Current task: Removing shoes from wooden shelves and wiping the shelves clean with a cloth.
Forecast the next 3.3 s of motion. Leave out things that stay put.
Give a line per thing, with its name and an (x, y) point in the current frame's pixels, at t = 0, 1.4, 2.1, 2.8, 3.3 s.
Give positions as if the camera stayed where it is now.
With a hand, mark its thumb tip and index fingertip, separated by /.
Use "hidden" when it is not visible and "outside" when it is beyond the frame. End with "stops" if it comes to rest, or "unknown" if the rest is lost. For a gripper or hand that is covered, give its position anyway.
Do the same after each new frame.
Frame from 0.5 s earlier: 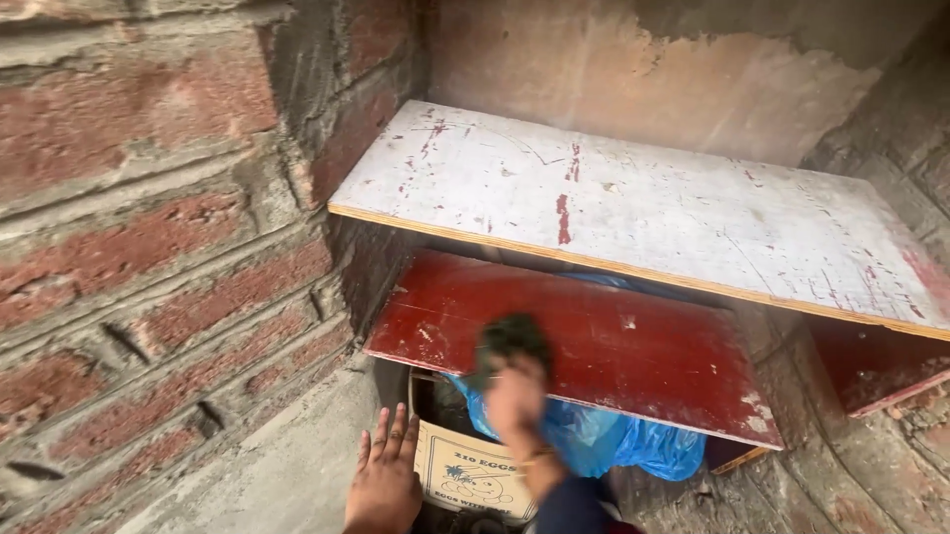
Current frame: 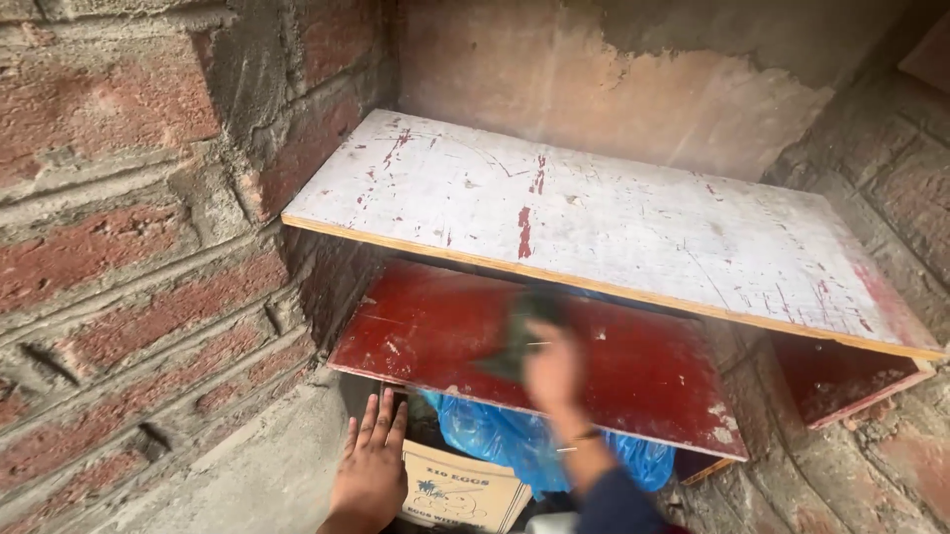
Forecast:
dark green cloth: (531, 326) (626, 339) (376, 312) (690, 394) (436, 352)
left hand: (389, 462)/(401, 401) (377, 425)/(398, 375) (393, 426)/(398, 395) (380, 442)/(390, 397) (363, 489)/(360, 427)
right hand: (570, 355)/(560, 327) (605, 342)/(620, 334) (376, 359)/(361, 335) (675, 406)/(678, 399) (447, 393)/(438, 368)

